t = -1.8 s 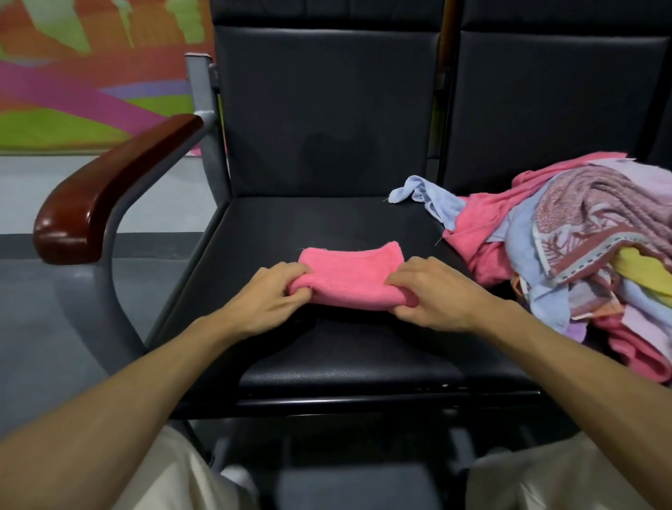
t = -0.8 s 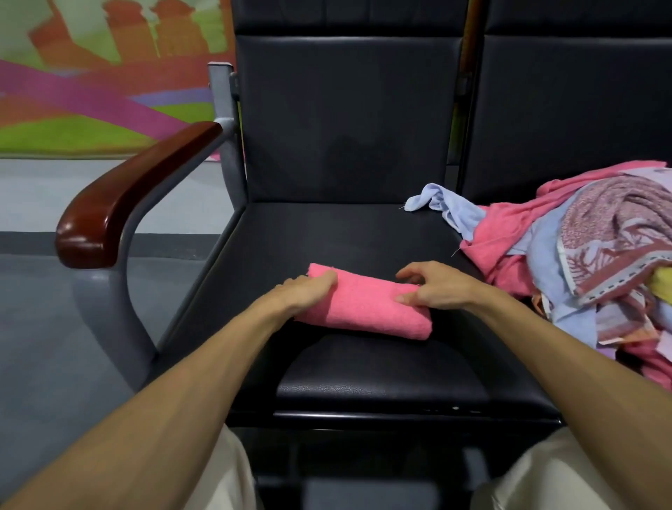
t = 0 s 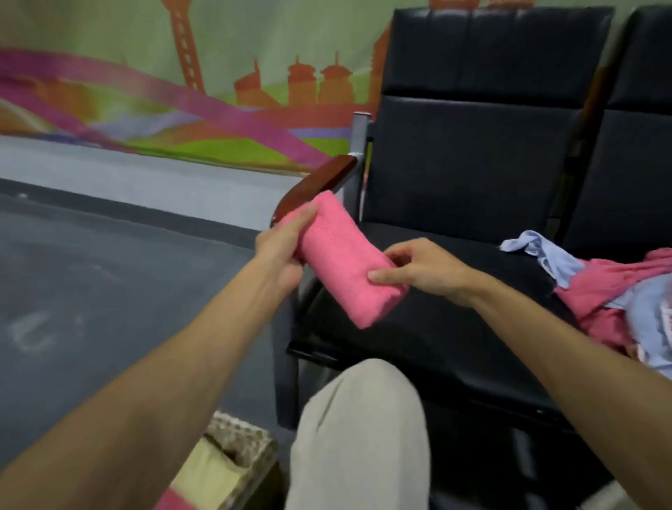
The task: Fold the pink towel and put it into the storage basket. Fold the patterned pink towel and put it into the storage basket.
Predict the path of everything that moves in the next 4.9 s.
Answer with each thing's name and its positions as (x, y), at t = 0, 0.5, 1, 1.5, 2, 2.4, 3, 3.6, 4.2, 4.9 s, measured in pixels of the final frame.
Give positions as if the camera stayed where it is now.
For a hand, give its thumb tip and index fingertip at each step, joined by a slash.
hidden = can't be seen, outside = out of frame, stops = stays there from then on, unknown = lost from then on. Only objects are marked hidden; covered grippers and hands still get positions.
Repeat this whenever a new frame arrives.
bright pink towel: (344, 259) (90, 494) outside outside hidden hidden hidden hidden hidden hidden
patterned pink towel with leaf border: outside outside outside outside outside outside outside (618, 317) (464, 283) (491, 308)
left hand: (318, 208)/(306, 212) (93, 467)/(88, 459) outside (145, 445)/(157, 437) (491, 306)/(497, 306) outside/(659, 315) outside (505, 301)/(539, 294) (416, 283)/(437, 283) (450, 317)/(460, 300)
right hand: (365, 279)/(370, 276) (143, 493)/(168, 486) outside (230, 420)/(227, 419) (557, 330)/(546, 325) outside outside (654, 292)/(662, 299) (472, 267)/(471, 271) (539, 330)/(557, 340)

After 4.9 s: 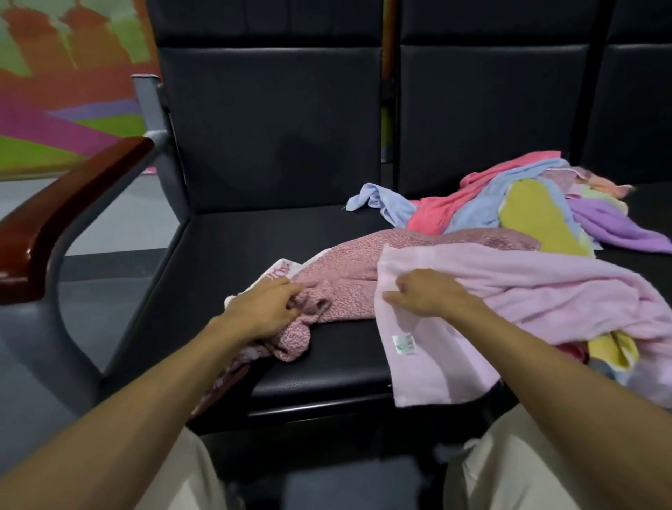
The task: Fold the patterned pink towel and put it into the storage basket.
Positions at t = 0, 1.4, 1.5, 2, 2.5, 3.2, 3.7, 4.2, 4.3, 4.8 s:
patterned pink towel with leaf border: (341, 282) (264, 331) (262, 335) (274, 322) (272, 309) (249, 191) (255, 251) (211, 218) (211, 256) (218, 269)
light pink towel: (530, 294) (491, 300) stops
left hand: (300, 309)/(309, 284) (252, 264)/(269, 269) (250, 262)/(257, 264) (211, 254)/(223, 265) (188, 233)/(209, 226) outside outside outside outside outside
right hand: (384, 292)/(403, 294) (284, 292)/(285, 296) (277, 290)/(274, 289) (353, 239)/(354, 234) (369, 192)/(359, 167) outside outside outside (436, 10)/outside (457, 10)/(445, 19)

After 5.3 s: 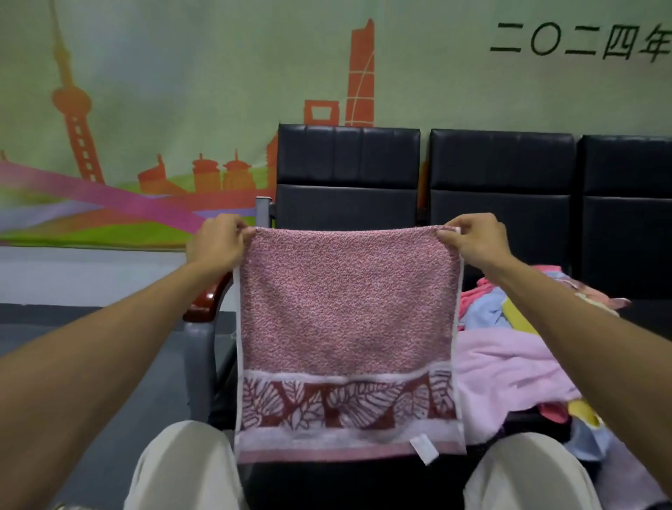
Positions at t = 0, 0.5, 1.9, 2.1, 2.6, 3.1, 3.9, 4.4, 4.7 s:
patterned pink towel with leaf border: (349, 336) (341, 364) (332, 344) (329, 343) (332, 359) (334, 349) (331, 351) (363, 348) (367, 348)
left hand: (254, 226)/(248, 234) (272, 288)/(271, 298) (272, 368)/(273, 370) (277, 361)/(273, 360) (253, 343)/(259, 345) (271, 302)/(273, 304) (273, 342)/(261, 346) (357, 305)/(354, 299) (400, 334)/(399, 337)
right hand: (439, 230)/(440, 229) (408, 284)/(403, 284) (397, 385)/(396, 382) (403, 356)/(399, 355) (401, 352)/(405, 359) (390, 315)/(387, 315) (387, 331)/(386, 324) (413, 343)/(401, 342) (419, 344)/(404, 343)

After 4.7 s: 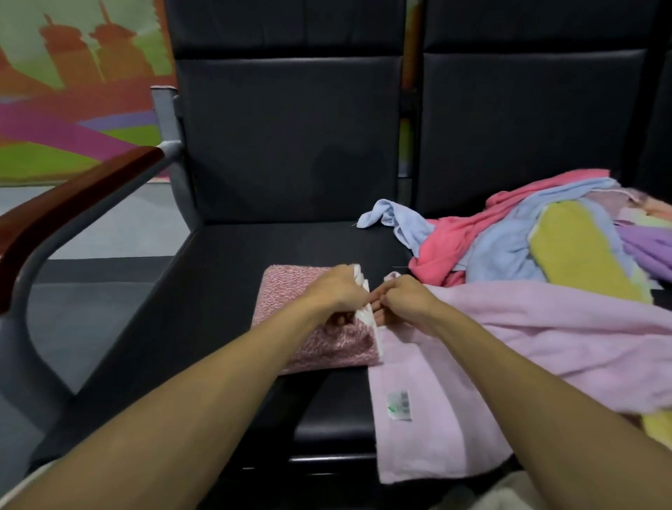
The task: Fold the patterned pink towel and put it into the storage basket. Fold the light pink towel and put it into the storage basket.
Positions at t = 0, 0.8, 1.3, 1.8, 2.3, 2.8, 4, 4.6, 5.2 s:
patterned pink towel with leaf border: (313, 321) (285, 327) (265, 329) (274, 330) (292, 324) (290, 339) outside outside hidden
left hand: (363, 298)/(360, 303) (257, 314)/(260, 317) (206, 379)/(240, 340) (227, 306)/(228, 315) (244, 287)/(222, 301) (256, 311)/(256, 301) outside outside (91, 416)/(101, 407)
right hand: (396, 307)/(373, 307) (319, 308)/(326, 316) (273, 370)/(296, 341) (315, 333)/(317, 324) (323, 310)/(329, 310) (338, 358)/(321, 346) outside outside (170, 392)/(169, 387)

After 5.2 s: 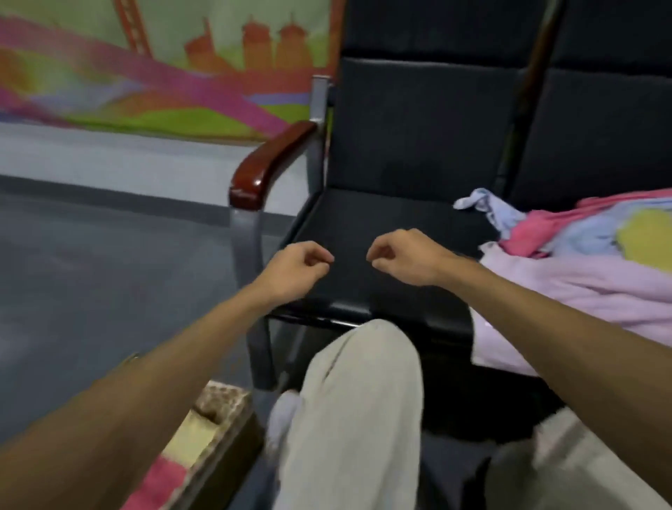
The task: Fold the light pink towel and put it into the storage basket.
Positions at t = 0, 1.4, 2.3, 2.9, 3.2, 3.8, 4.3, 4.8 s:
light pink towel: (578, 297) (462, 243) (433, 264) (392, 275) (396, 270) (423, 289) (428, 290) (430, 274)
left hand: (327, 267)/(335, 262) (416, 210)/(415, 224) (418, 250)/(421, 248) (410, 236)/(405, 244) (413, 224)/(412, 242) (396, 223)/(388, 218) (366, 250)/(353, 254) (363, 180)/(372, 187)
right hand: (373, 262)/(366, 263) (462, 203)/(443, 196) (467, 288)/(467, 275) (428, 252)/(436, 269) (428, 253)/(427, 260) (508, 241)/(509, 239) (522, 230)/(512, 229) (506, 209)/(506, 208)

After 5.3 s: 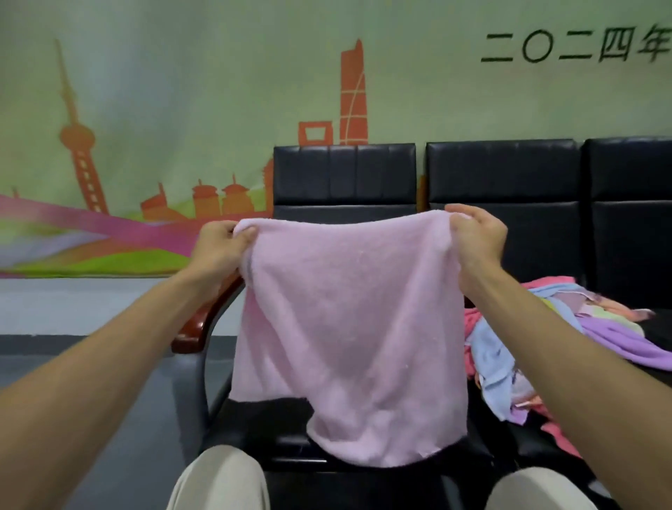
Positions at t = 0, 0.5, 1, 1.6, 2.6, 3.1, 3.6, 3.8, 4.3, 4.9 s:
light pink towel: (355, 331) (345, 326) (348, 327) (338, 326) (335, 352) (339, 381) (338, 378) (338, 378) (337, 379) (339, 367)
left hand: (253, 227)/(259, 240) (260, 216)/(253, 206) (239, 220)/(239, 222) (231, 229)/(227, 231) (240, 254)/(247, 261) (278, 311)/(286, 309) (307, 346)/(309, 337) (314, 381)/(314, 378) (272, 418)/(276, 414) (281, 373)/(282, 379)
right hand: (450, 224)/(445, 207) (454, 214)/(455, 187) (455, 205)/(463, 204) (433, 223)/(439, 217) (434, 243)/(435, 240) (407, 299)/(402, 304) (397, 340)/(394, 336) (390, 381)/(393, 382) (417, 457)/(401, 421) (408, 398)/(411, 403)

